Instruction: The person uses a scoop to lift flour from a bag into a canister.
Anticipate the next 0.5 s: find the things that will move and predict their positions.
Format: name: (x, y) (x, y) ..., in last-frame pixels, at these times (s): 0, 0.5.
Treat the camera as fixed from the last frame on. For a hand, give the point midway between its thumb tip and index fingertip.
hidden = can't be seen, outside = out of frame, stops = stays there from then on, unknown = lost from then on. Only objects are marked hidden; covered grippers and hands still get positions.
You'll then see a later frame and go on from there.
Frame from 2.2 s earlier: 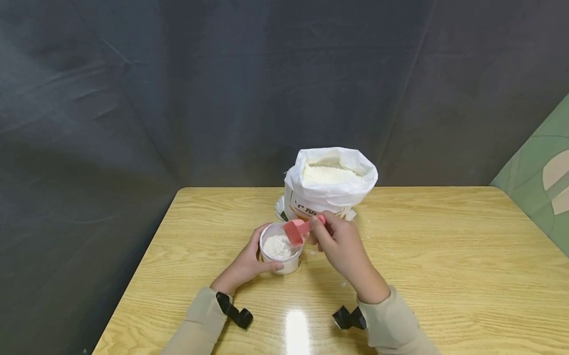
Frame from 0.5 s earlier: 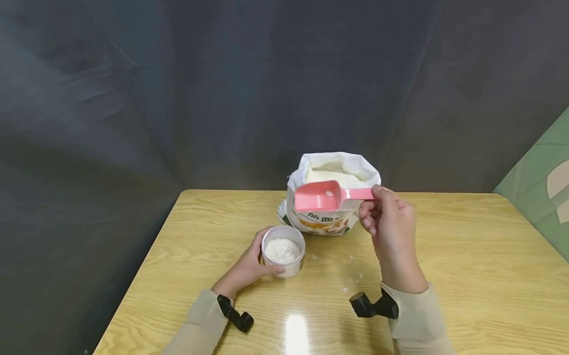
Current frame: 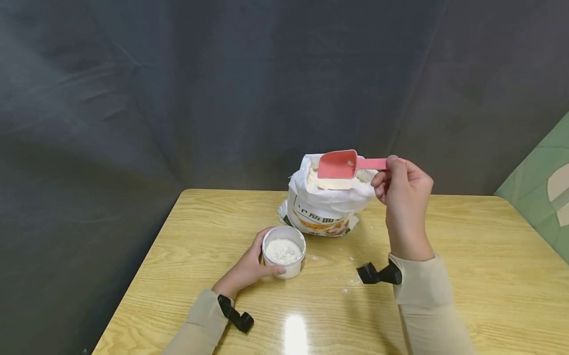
pink plastic scoop: (349, 164) (335, 171)
right hand: (390, 163) (360, 164)

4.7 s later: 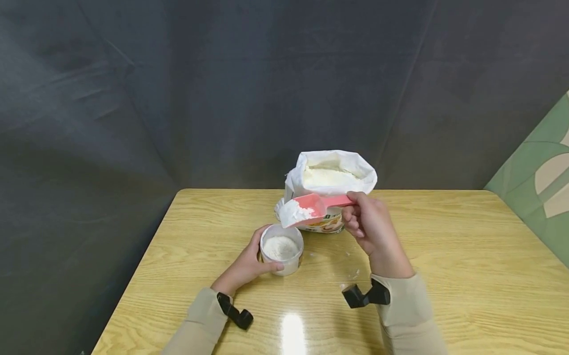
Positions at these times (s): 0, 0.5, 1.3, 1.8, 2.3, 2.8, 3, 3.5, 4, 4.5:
pink plastic scoop: (318, 205) (314, 216) (309, 222) (308, 224) (304, 228) (301, 229) (300, 230) (301, 229) (297, 234) (302, 224)
right hand: (353, 203) (350, 212) (340, 214) (334, 215) (328, 220) (317, 225) (317, 225) (322, 226) (322, 228) (332, 215)

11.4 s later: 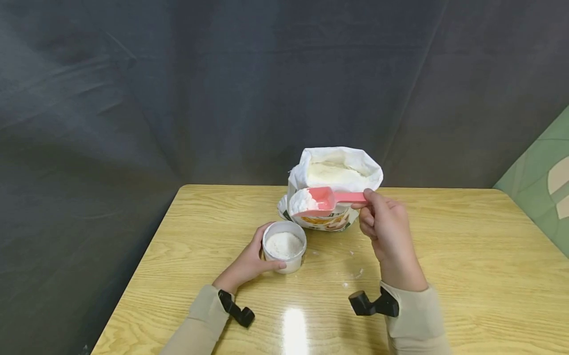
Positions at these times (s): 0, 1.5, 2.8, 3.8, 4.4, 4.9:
pink plastic scoop: (327, 199) (310, 225) (304, 226) (306, 224) (310, 219) (323, 207)
right hand: (368, 198) (338, 214) (327, 222) (330, 218) (346, 211) (365, 199)

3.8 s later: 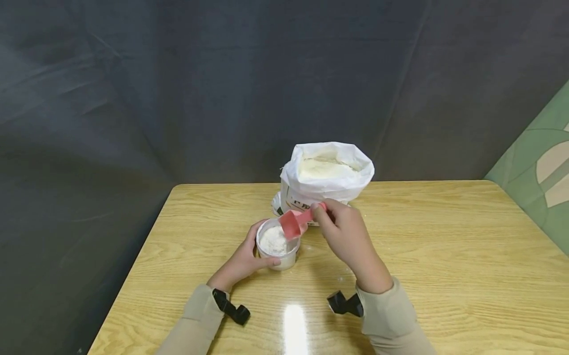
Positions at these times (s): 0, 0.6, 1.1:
pink plastic scoop: (298, 221) (302, 215) (314, 203)
right hand: (322, 214) (338, 206) (356, 194)

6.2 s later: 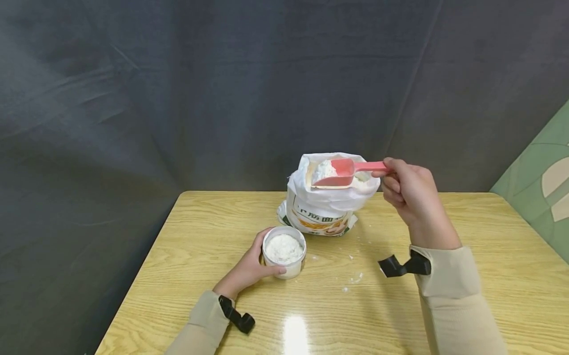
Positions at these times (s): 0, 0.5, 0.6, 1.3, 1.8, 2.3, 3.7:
pink plastic scoop: (347, 171) (343, 183) (340, 187) (319, 212) (310, 221) (309, 228) (302, 235)
right hand: (386, 165) (384, 180) (382, 184) (357, 208) (347, 216) (338, 219) (329, 229)

